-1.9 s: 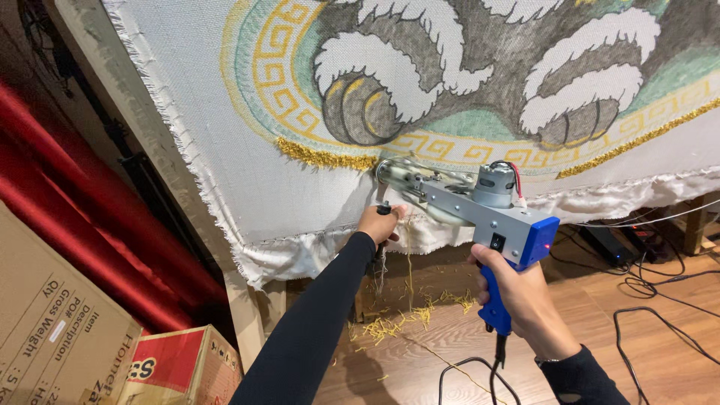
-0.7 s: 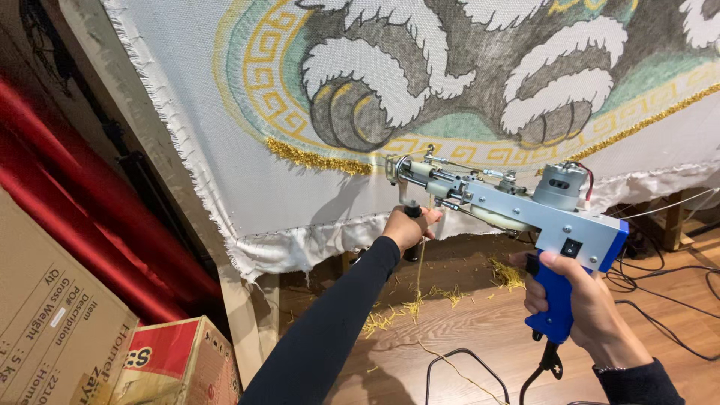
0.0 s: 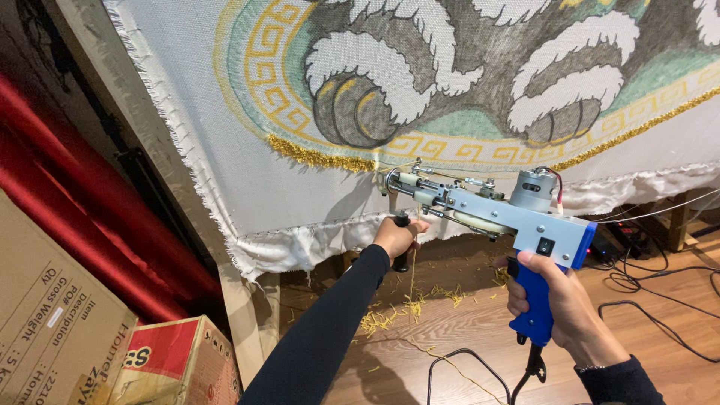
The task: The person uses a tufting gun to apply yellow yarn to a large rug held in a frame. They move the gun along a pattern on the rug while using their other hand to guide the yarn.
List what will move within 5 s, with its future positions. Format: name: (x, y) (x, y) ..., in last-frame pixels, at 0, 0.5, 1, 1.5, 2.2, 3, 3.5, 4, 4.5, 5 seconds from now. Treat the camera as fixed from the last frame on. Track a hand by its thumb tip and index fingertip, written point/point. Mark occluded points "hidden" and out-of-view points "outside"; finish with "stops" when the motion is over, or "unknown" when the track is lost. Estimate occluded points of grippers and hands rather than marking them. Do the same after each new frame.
blue and silver tufting gun: (520, 222) (498, 213) (470, 211) (472, 209) (544, 221) (517, 221) (511, 222) (530, 218) (527, 215) (520, 213)
yellow yarn strand: (413, 268) (408, 265) (406, 256) (428, 259) (445, 262) (432, 265) (431, 263) (441, 265) (437, 262) (431, 260)
left hand: (425, 225)/(424, 230) (413, 214)/(408, 225) (390, 206)/(380, 220) (392, 202)/(380, 216) (444, 210)/(446, 214) (428, 220)/(431, 221) (426, 216)/(427, 220) (436, 220)/(437, 223) (430, 221)/(432, 224) (427, 210)/(426, 223)
right hand: (524, 255)/(501, 266) (493, 246)/(479, 256) (460, 238)/(455, 254) (462, 235)/(457, 253) (553, 258)/(519, 265) (526, 251)/(499, 267) (518, 251)/(497, 262) (543, 250)/(515, 263) (538, 246)/(510, 260) (527, 242)/(501, 257)

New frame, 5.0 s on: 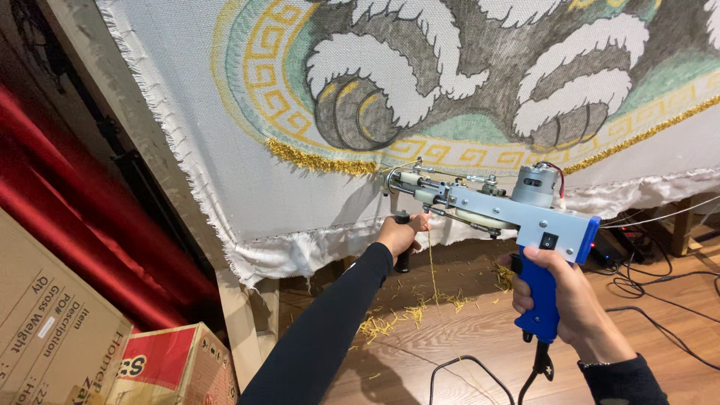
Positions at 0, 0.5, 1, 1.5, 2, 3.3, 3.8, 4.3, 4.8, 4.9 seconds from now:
blue and silver tufting gun: (522, 218) (483, 217) (473, 218) (475, 215) (520, 215) (529, 223) (526, 224) (504, 218) (469, 224) (468, 223)
left hand: (427, 214)/(427, 228) (402, 211)/(399, 222) (387, 208)/(377, 223) (388, 205)/(379, 219) (428, 213)/(422, 215) (434, 228)/(431, 235) (433, 227)/(427, 230) (415, 220)/(412, 225) (379, 214)/(366, 224) (378, 213)/(366, 224)
right hand: (531, 249)/(504, 264) (480, 249)/(472, 258) (467, 247)/(461, 261) (467, 243)/(460, 258) (525, 253)/(503, 260) (541, 258)/(509, 270) (537, 258)/(507, 271) (504, 253)/(489, 264) (462, 256)/(455, 269) (462, 254)/(456, 269)

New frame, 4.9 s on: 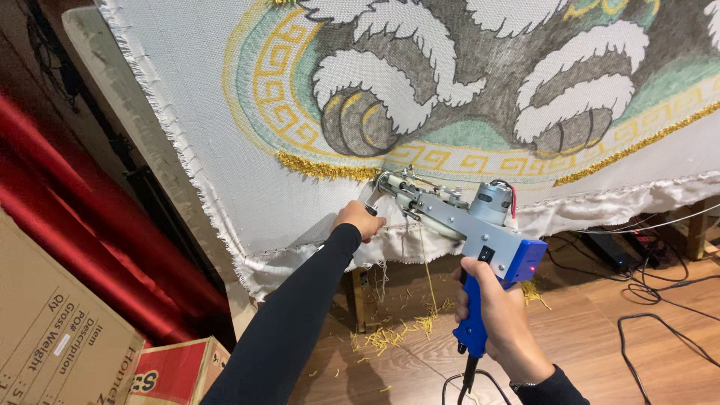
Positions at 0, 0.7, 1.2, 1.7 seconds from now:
blue and silver tufting gun: (474, 230) (483, 225) (537, 236) (580, 238)
yellow yarn strand: (428, 268) (414, 282) (405, 292) (441, 277)
left hand: (384, 221)/(372, 231) (389, 214)/(378, 224) (437, 224)/(439, 225) (451, 215)/(456, 219)
right hand: (468, 262)/(462, 277) (476, 259)/(467, 273) (547, 277)/(532, 287) (599, 287)/(547, 283)

